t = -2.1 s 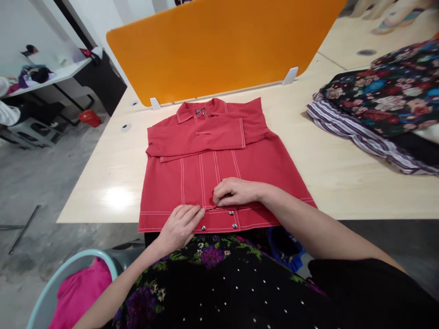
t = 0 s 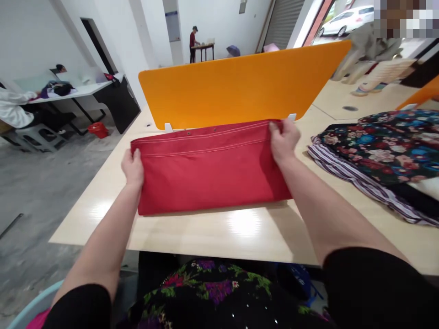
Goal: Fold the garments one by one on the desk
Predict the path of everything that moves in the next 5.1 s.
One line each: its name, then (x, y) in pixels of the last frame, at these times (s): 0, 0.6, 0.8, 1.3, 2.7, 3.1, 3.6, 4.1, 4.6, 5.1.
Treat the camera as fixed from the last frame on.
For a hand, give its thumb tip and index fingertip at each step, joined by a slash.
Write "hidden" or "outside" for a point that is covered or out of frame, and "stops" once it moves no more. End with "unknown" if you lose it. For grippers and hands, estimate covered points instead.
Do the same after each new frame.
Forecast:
red jacket with white stitching: (211, 169) (208, 178) (208, 180) (210, 179) (209, 180) (213, 180) (213, 179) (212, 178) (212, 186) (199, 182)
right hand: (272, 129)/(270, 134) (251, 147)/(252, 150) (250, 146)/(251, 147) (255, 150)/(258, 152) (210, 159)/(214, 152) (209, 159)/(213, 152) (211, 159)/(213, 152) (269, 169)/(273, 172) (268, 189)/(266, 185) (236, 155)/(234, 149)

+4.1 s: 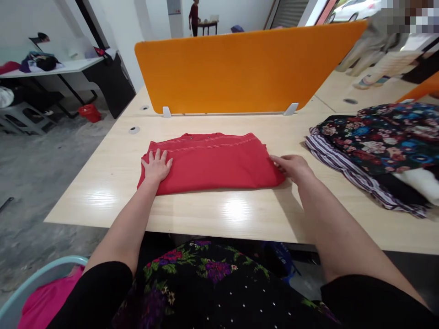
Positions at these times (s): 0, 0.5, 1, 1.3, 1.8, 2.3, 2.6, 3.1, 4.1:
red jacket with white stitching: (209, 164) (210, 171) (199, 165) (165, 166) (170, 172) (178, 189) (179, 189) (184, 193) (182, 197)
left hand: (172, 158)/(166, 150) (182, 167)/(177, 155) (194, 187)/(199, 178) (191, 204)/(190, 199) (193, 214)/(188, 199) (153, 214)/(155, 218) (152, 209)/(153, 196) (152, 211)/(153, 211) (162, 193)/(159, 178)
right hand: (266, 156)/(270, 159) (264, 175)/(263, 171) (237, 137)/(235, 132) (136, 169)/(141, 171) (173, 164)/(179, 157) (212, 172)/(213, 172) (224, 171)/(223, 177) (230, 182)/(234, 194) (174, 181)/(177, 167)

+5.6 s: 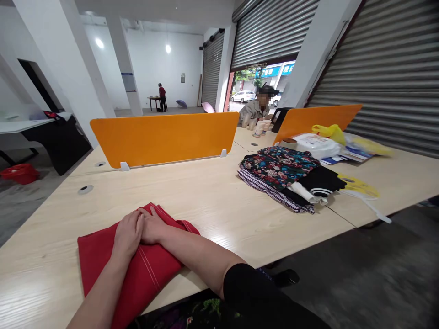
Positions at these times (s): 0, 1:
red jacket with white stitching: (137, 258) (128, 263)
right hand: (136, 235)/(129, 227) (125, 239)/(124, 225)

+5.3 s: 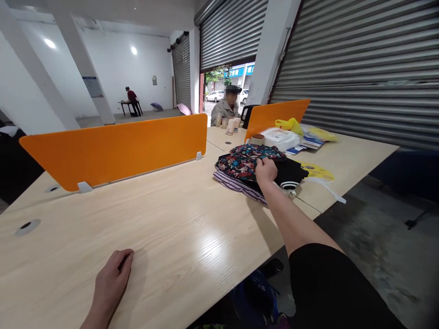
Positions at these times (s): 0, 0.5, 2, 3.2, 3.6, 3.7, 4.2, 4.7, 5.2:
dark floral shirt: (247, 161) (135, 242) (133, 263) (149, 290) (153, 287) (156, 287) (149, 275) (151, 288) (153, 286)
left hand: (132, 256)/(133, 255) (99, 254)/(99, 251) (77, 272)/(66, 266) outside outside/(63, 312) (83, 327)/(86, 297) (87, 275)/(92, 264) (129, 276)/(125, 259) (120, 299)/(125, 289)
right hand: (253, 158)/(250, 163) (169, 240)/(168, 242) (167, 268)/(166, 270) (193, 209)/(188, 210) (167, 231)/(165, 224) (171, 229)/(170, 229) (174, 214)/(172, 214) (170, 233)/(169, 233) (168, 229)/(167, 229)

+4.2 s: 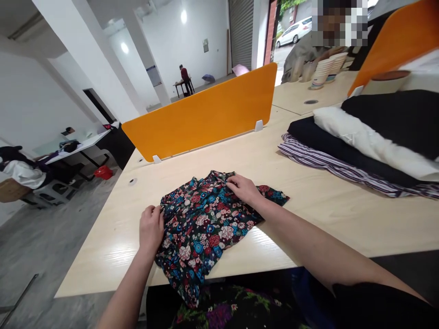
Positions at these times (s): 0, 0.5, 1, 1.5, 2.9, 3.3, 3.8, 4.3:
dark floral shirt: (204, 227) (206, 236) (207, 234) (206, 237) (210, 239) (209, 249) (215, 244) (215, 225)
left hand: (164, 213)/(166, 208) (190, 222)/(186, 210) (185, 234)/(187, 230) (172, 228)/(169, 216) (180, 236)/(183, 238) outside (169, 239)/(166, 223) (169, 198)/(169, 190)
right hand: (227, 183)/(224, 184) (222, 199)/(221, 199) (220, 195)/(219, 195) (225, 210)/(225, 210) (225, 188)/(225, 190) (309, 238)/(294, 248) (227, 225)/(220, 208) (215, 177)/(216, 166)

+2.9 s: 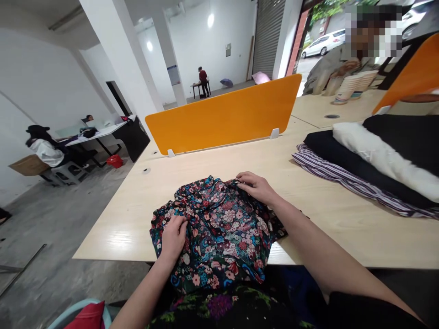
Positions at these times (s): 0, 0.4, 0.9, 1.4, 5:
dark floral shirt: (216, 230) (215, 236) (218, 237) (219, 220) (221, 214)
left hand: (190, 222)/(192, 224) (209, 311)/(214, 315) (177, 225)/(175, 211) (180, 189)/(180, 183) (175, 196)/(173, 187)
right hand: (237, 184)/(237, 187) (316, 226)/(301, 232) (234, 220)/(228, 204) (226, 175)/(228, 165) unknown

